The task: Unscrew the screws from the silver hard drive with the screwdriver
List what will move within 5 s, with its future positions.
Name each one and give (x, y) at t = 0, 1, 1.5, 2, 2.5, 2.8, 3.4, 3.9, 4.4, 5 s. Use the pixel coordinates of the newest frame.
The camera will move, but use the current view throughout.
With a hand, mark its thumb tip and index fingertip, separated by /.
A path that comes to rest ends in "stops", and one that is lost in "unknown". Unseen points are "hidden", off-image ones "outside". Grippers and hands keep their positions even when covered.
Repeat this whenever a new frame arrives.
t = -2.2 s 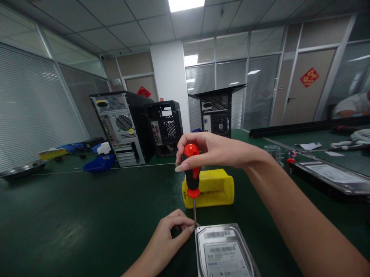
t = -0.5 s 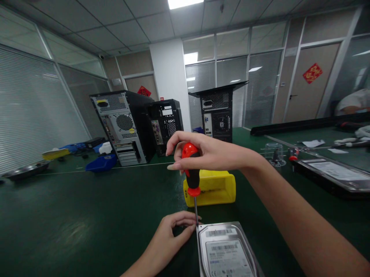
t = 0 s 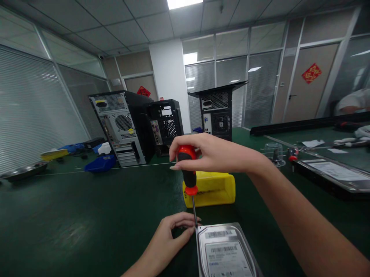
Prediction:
red and black screwdriver: (190, 178) (187, 184) (191, 179) (189, 181) (189, 180) (192, 181) (188, 181) (182, 183) (188, 180) (190, 180)
left hand: (197, 228)/(201, 223) (196, 226)/(198, 220) (196, 227)/(196, 220) (195, 226)/(199, 220) (196, 226)/(198, 220) (195, 227)/(198, 220) (193, 226)/(196, 217) (193, 228)/(195, 210) (194, 226)/(194, 209) (193, 226)/(195, 212)
right hand: (174, 170)/(172, 163) (162, 183)/(173, 165) (167, 169)/(179, 164) (168, 170)/(175, 167) (169, 161)/(175, 165) (180, 161)/(167, 156) (175, 171)/(168, 154) (176, 174)/(168, 165) (180, 167)/(165, 151) (190, 166)/(165, 148)

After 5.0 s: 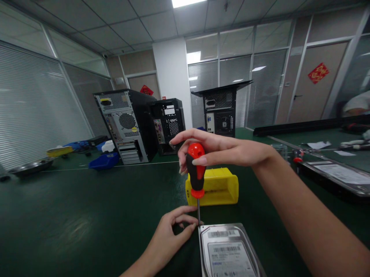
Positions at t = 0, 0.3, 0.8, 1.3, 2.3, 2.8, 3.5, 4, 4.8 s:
left hand: (197, 225)/(198, 211) (198, 228)/(203, 223) (198, 228)/(204, 229) (203, 227)/(210, 226) (209, 250)/(207, 226) stops
right hand: (197, 165)/(172, 146) (194, 164)/(176, 154) (186, 169)/(177, 158) (187, 167)/(174, 155) (177, 163)/(177, 162) (172, 165)/(181, 163) (174, 161)/(192, 158) (172, 160)/(191, 159) (182, 157)/(183, 163)

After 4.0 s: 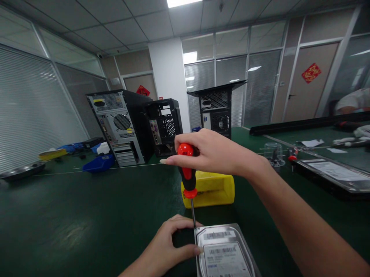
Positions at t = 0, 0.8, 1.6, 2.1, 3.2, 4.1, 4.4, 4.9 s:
right hand: (161, 163)/(183, 161) (172, 160)/(174, 165) (166, 157)/(183, 161) (163, 157)/(186, 162) (168, 164)/(174, 166) (171, 171)/(174, 163) (176, 182)/(169, 161) (167, 180)/(169, 174)

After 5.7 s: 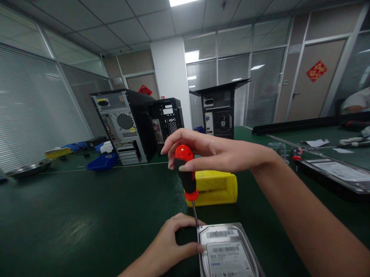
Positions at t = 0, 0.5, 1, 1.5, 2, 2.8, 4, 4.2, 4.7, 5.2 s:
right hand: (183, 171)/(163, 156) (174, 165)/(165, 156) (182, 166)/(168, 146) (176, 164)/(170, 152) (179, 168)/(176, 157) (170, 168)/(172, 158) (179, 166)/(175, 153) (176, 168)/(176, 155) (186, 164)/(175, 158) (178, 165)/(173, 156)

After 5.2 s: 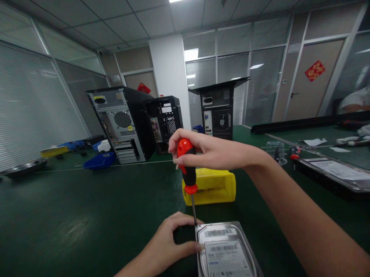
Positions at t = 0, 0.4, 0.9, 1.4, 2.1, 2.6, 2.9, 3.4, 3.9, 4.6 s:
red and black screwdriver: (189, 175) (188, 177) (189, 177) (185, 180) (189, 179) (188, 178) (189, 177) (192, 175) (194, 178) (223, 171)
right hand: (175, 164)/(170, 154) (177, 167)/(167, 155) (160, 172)/(176, 162) (163, 166)/(168, 162) (160, 169)/(174, 163) (167, 165)/(172, 162) (162, 168)/(177, 161) (168, 157)/(184, 156) (174, 170)/(186, 160) (223, 178)/(217, 164)

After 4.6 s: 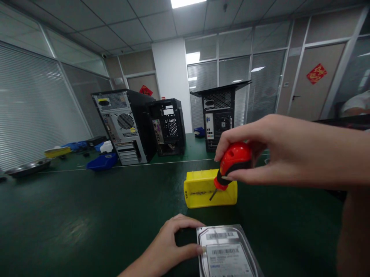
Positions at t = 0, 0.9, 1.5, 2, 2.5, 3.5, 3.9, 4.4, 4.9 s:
red and black screwdriver: (226, 174) (207, 178) (206, 177) (211, 176) (216, 176) (219, 170) (213, 175) (206, 204) (212, 204)
left hand: (205, 252)/(204, 229) (207, 251)/(205, 229) (207, 252)/(205, 229) (206, 251)/(204, 228) (206, 250)/(204, 227) (206, 252)/(204, 229) (206, 261)/(204, 230) (195, 255)/(197, 215) outside/(203, 240)
right hand: (226, 181)/(220, 167) (207, 186)/(202, 174) (207, 183)/(201, 172) (212, 181)/(206, 171) (214, 183)/(209, 174) (216, 168)/(212, 160) (199, 148)/(195, 143) (193, 179)/(190, 165) (201, 179)/(195, 162)

